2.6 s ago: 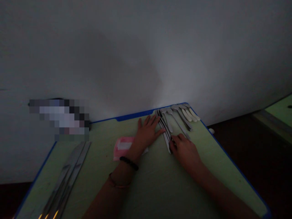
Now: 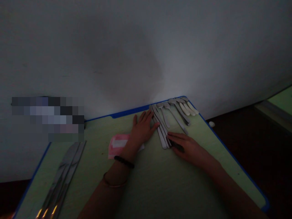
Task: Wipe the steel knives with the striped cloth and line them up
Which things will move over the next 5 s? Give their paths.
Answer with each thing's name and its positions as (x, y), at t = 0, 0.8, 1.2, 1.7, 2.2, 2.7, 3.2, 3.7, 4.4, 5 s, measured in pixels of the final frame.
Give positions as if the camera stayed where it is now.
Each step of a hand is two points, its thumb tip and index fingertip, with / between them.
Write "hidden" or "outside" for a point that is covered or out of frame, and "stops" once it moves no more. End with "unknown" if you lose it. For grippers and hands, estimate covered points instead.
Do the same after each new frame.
pink and white striped cloth: (120, 145) (120, 145) (120, 145) (120, 145) (122, 143) (123, 145) (124, 143) (138, 129) (134, 142) (128, 139)
steel table knife: (58, 176) (58, 176) (58, 176) (58, 176) (58, 176) (58, 189) (49, 186) (85, 166) (112, 186) (100, 170)
left hand: (159, 124)/(154, 113) (159, 125)/(154, 112) (159, 125)/(154, 113) (149, 127)/(147, 116) (71, 168)/(68, 158) (63, 183)/(53, 192) (56, 178)/(55, 183) (92, 153)/(98, 151) (118, 196)/(127, 181) (106, 171)/(109, 155)
right hand: (174, 148)/(166, 136) (170, 149)/(165, 136) (171, 149)/(165, 137) (163, 147)/(158, 135) (111, 166)/(108, 149) (112, 164)/(108, 149) (115, 159)/(111, 145) (135, 130)/(128, 131) (135, 144)/(131, 148) (136, 143)/(133, 139)

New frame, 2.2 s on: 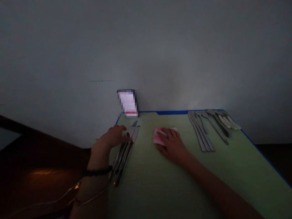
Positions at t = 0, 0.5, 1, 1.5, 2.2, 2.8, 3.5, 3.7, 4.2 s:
pink and white striped cloth: (162, 135) (163, 137) (164, 135) (179, 126) (176, 136) (169, 133) (163, 135) (165, 135) (172, 129)
steel table knife: (123, 149) (126, 150) (125, 144) (157, 135) (171, 157) (156, 146) (171, 148) (171, 149) (172, 139)
left hand: (131, 140)/(127, 133) (127, 148)/(122, 151) (128, 141)/(126, 145) (162, 129)/(163, 130) (175, 166)/(177, 160) (161, 148)/(160, 139) (172, 153)/(172, 162) (173, 156)/(174, 161) (167, 151)/(168, 146)
right hand: (160, 147)/(158, 134) (160, 147)/(158, 134) (163, 143)/(160, 132) (186, 123)/(178, 124) (185, 134)/(182, 136) (182, 135)/(180, 131) (175, 141)/(173, 144) (178, 132)/(173, 134) (186, 129)/(180, 128)

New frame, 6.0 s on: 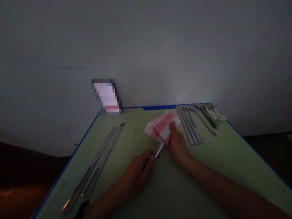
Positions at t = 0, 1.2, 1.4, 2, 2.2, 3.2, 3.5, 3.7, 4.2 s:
pink and white striped cloth: hidden (155, 116) (148, 121) (156, 116) (148, 124) (148, 118) (156, 114) (158, 114) (143, 128)
steel table knife: (162, 145) (157, 130) (151, 130) (157, 130) (150, 134) (153, 132) (159, 131) (160, 131) (150, 130)
left hand: (155, 158)/(159, 160) (155, 151)/(155, 150) (150, 147)/(154, 146) (152, 151)/(157, 152) (149, 146)/(154, 148) (153, 149)/(159, 146) (156, 159)/(163, 156) (157, 160)/(163, 158) (153, 151)/(158, 152)

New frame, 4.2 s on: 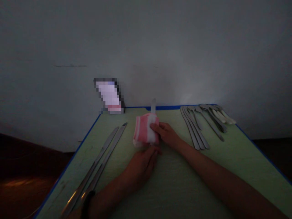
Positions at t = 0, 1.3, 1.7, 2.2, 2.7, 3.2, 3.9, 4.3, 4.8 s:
pink and white striped cloth: (146, 130) (170, 116) (157, 124) (151, 132) (169, 121) (150, 141) (170, 124) (161, 132) (165, 125)
steel table knife: (153, 133) (166, 135) (159, 139) (156, 142) (167, 142) (157, 143) (167, 148) (162, 150) (163, 144)
left hand: (156, 155)/(161, 156) (159, 163)/(163, 164) (159, 159)/(160, 163) (159, 155)/(157, 166) (166, 172)/(158, 176) (161, 170)/(159, 170) (163, 186)/(157, 190) (161, 179)/(156, 184) (161, 173)/(156, 177)
right hand: (152, 125)/(154, 132) (177, 111)/(170, 115) (165, 116)/(161, 121) (158, 125)/(152, 133) (170, 113)/(167, 118) (155, 128)/(150, 135) (175, 116)/(171, 120) (167, 123)/(161, 131) (167, 117)/(165, 121)

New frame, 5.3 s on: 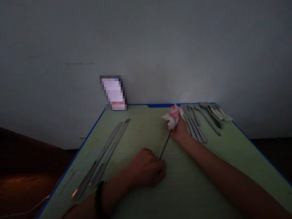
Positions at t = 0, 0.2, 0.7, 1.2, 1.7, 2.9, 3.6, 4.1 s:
pink and white striped cloth: (172, 117) (163, 126) (172, 118) (156, 131) (170, 117) hidden (169, 112) (170, 114)
steel table knife: (169, 136) (163, 140) (171, 138) (161, 136) (168, 136) (166, 131) stops
left hand: (162, 170)/(158, 173) (161, 163)/(157, 167) (165, 171)/(159, 175) (162, 160)/(158, 163) (169, 170)/(159, 178) (163, 146)/(162, 154) (162, 151)/(156, 161) (159, 152)/(153, 164)
right hand: (176, 109)/(173, 113) (169, 118)/(162, 125) (176, 111)/(173, 113) (162, 121)/(158, 127) (175, 110)/(169, 115) unknown

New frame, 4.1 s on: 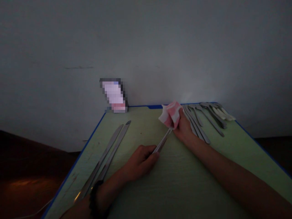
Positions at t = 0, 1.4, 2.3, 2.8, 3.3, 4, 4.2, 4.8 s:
pink and white striped cloth: (171, 115) (151, 129) (151, 126) (176, 105) (162, 120) (180, 108) (166, 123) (178, 110)
steel table knife: (168, 133) (158, 128) (160, 126) (170, 129) (161, 131) (172, 128) (166, 134) (171, 128)
left hand: (161, 154)/(155, 167) (160, 143)/(156, 159) (157, 140)/(156, 154) (161, 153)/(160, 169) (157, 144)/(159, 155) (156, 153)/(161, 140) (153, 154)/(159, 144) (157, 154)/(163, 139)
right hand: (179, 108)/(174, 111) (158, 125)/(158, 137) (155, 126)/(157, 139) (184, 100)/(179, 106) (168, 116)/(165, 126) (190, 102)/(183, 108) (173, 118)/(166, 126) (187, 103)/(177, 111)

